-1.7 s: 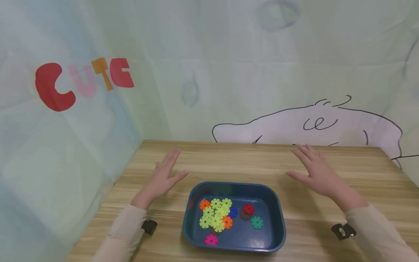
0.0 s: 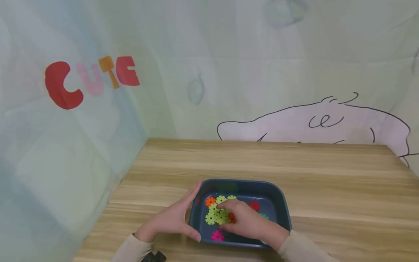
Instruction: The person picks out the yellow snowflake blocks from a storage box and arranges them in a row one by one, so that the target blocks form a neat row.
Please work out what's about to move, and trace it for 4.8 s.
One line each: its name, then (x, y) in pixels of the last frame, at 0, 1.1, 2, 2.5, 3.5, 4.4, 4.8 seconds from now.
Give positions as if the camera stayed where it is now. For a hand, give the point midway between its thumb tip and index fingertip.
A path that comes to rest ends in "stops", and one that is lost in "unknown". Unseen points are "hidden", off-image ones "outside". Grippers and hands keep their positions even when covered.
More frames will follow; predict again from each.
yellow snowflake block: (221, 217) (222, 219) (225, 218) (236, 199) (282, 165) (282, 175) (280, 177)
right hand: (210, 215) (210, 219) (212, 219) (223, 198) (270, 164) (271, 176) (270, 178)

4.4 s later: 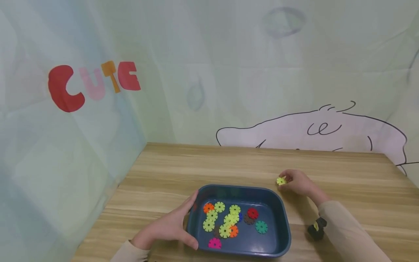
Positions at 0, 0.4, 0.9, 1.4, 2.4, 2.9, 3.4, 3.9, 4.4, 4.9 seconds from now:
yellow snowflake block: (225, 231) (225, 231) (225, 231) (225, 231) (225, 231) (225, 231) (225, 231) (224, 230) (224, 231) (223, 216)
right hand: (271, 182) (269, 184) (269, 183) (268, 181) (231, 167) (207, 202) (210, 225) (214, 232) (214, 230) (213, 219)

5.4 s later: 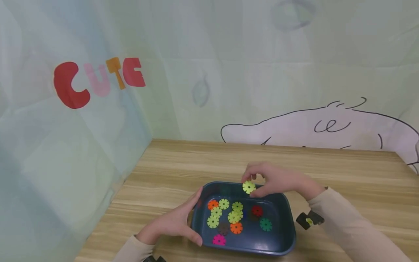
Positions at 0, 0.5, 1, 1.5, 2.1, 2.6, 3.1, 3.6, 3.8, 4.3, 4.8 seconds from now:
yellow snowflake block: (249, 187) (280, 172) (292, 170) (295, 175) (293, 181) stops
right hand: (237, 190) (268, 175) (281, 171) (283, 176) (283, 182) (283, 183) (283, 173) (268, 156) (256, 157) (232, 167) (219, 191)

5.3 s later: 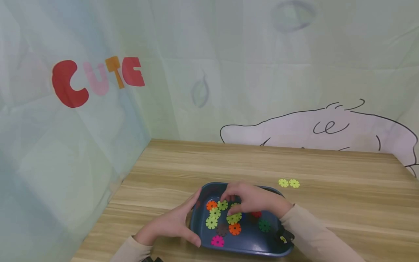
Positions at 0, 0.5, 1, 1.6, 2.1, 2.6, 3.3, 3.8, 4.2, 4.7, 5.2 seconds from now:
yellow snowflake block: (232, 218) (232, 218) (232, 218) (230, 216) (234, 198) (259, 178) (295, 171) (304, 174) (306, 180) (305, 183) (305, 184)
right hand: (216, 207) (219, 215) (222, 219) (221, 218) (223, 200) (248, 181) (282, 172) (292, 176) (294, 181) (294, 185) (294, 185)

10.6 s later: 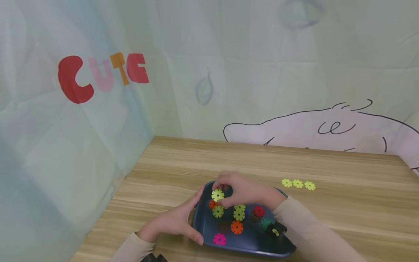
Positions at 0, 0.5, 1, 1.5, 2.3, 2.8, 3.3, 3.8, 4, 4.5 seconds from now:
yellow snowflake block: (217, 195) (241, 174) (277, 165) (306, 166) (323, 175) (322, 182) (320, 185) stops
right hand: (208, 196) (232, 175) (267, 166) (295, 166) (311, 176) (311, 183) (309, 186) (309, 185) (309, 185) (306, 169)

